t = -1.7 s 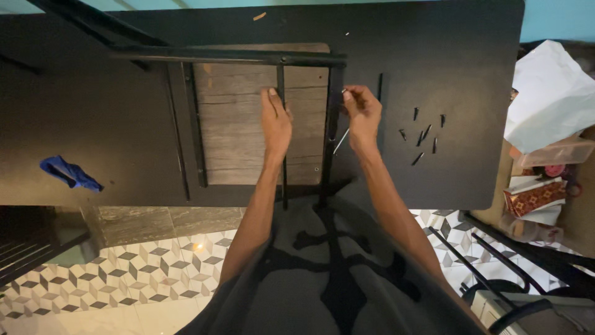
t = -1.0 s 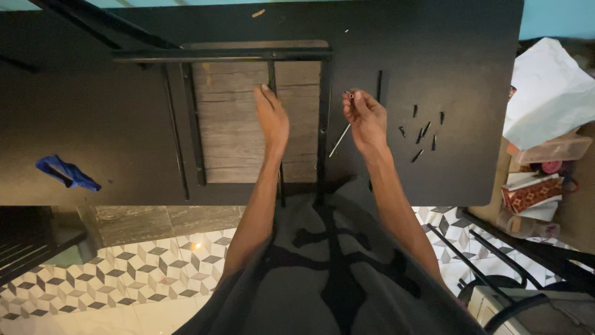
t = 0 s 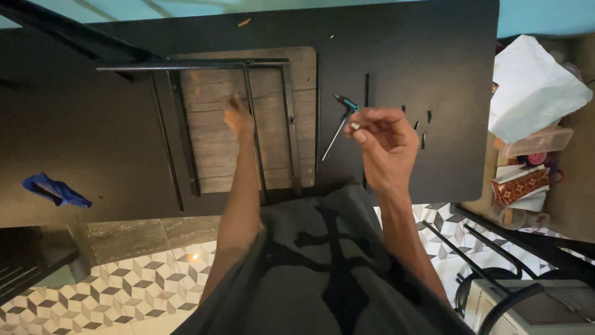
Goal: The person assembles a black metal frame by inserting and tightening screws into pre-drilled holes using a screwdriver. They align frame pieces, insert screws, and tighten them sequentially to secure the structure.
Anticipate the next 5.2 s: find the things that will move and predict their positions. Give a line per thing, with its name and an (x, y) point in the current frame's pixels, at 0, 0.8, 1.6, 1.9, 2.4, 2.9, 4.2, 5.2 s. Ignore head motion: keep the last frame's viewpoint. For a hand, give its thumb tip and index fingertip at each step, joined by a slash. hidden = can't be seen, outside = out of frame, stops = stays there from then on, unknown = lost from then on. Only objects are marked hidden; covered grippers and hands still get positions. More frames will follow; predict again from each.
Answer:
small silver threaded insert: (355, 126) (372, 143) (395, 157) (390, 163) (395, 166) (396, 159) (387, 158) (383, 149)
left hand: (236, 95)/(235, 97) (239, 96)/(231, 87) (372, 171)/(376, 153) (375, 174)/(380, 153) (380, 175)/(383, 157) (381, 173)/(382, 156) (378, 158)/(377, 160) (368, 148)/(370, 144)
right hand: (359, 134)/(369, 117) (374, 151)/(388, 131) (407, 162)/(400, 152) (404, 166)/(399, 159) (407, 166)/(404, 159) (407, 159)/(406, 151) (396, 158)/(387, 146) (393, 153)/(382, 146)

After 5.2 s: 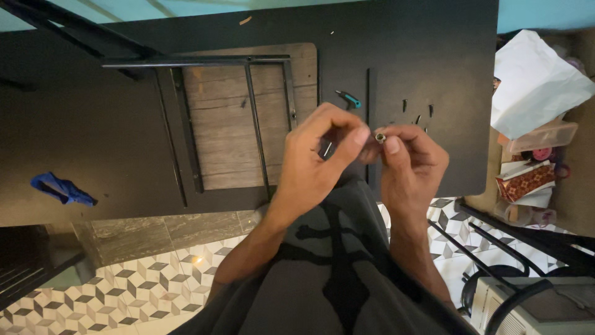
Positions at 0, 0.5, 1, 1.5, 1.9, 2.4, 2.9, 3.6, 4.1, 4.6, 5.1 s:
small silver threaded insert: (380, 137) (348, 118) (335, 114) (342, 115) (324, 91) hidden hidden hidden hidden hidden hidden
teal T-handle hex screwdriver: (350, 101) (350, 101) (350, 101) (350, 101) (350, 101) (350, 101) (350, 101) (350, 101) (340, 105) (348, 92) (317, 79)
left hand: (364, 133)/(366, 131) (340, 125)/(346, 110) (326, 116)/(335, 106) (332, 116)/(344, 110) (318, 101)/(320, 90) (301, 81)/(305, 79) (299, 84)/(302, 86) (300, 80)/(298, 74) (302, 72)/(301, 70) (302, 83)/(300, 83) (301, 101)/(301, 90)
right hand: (390, 141)/(379, 134) (367, 124)/(356, 121) (358, 120)/(352, 113) (362, 118)/(358, 108) (356, 113)/(350, 108) (327, 132)/(327, 127) (328, 130)/(329, 124) (332, 131)/(337, 133) (329, 139)/(335, 148) (347, 131)/(345, 136) (329, 110)/(331, 112)

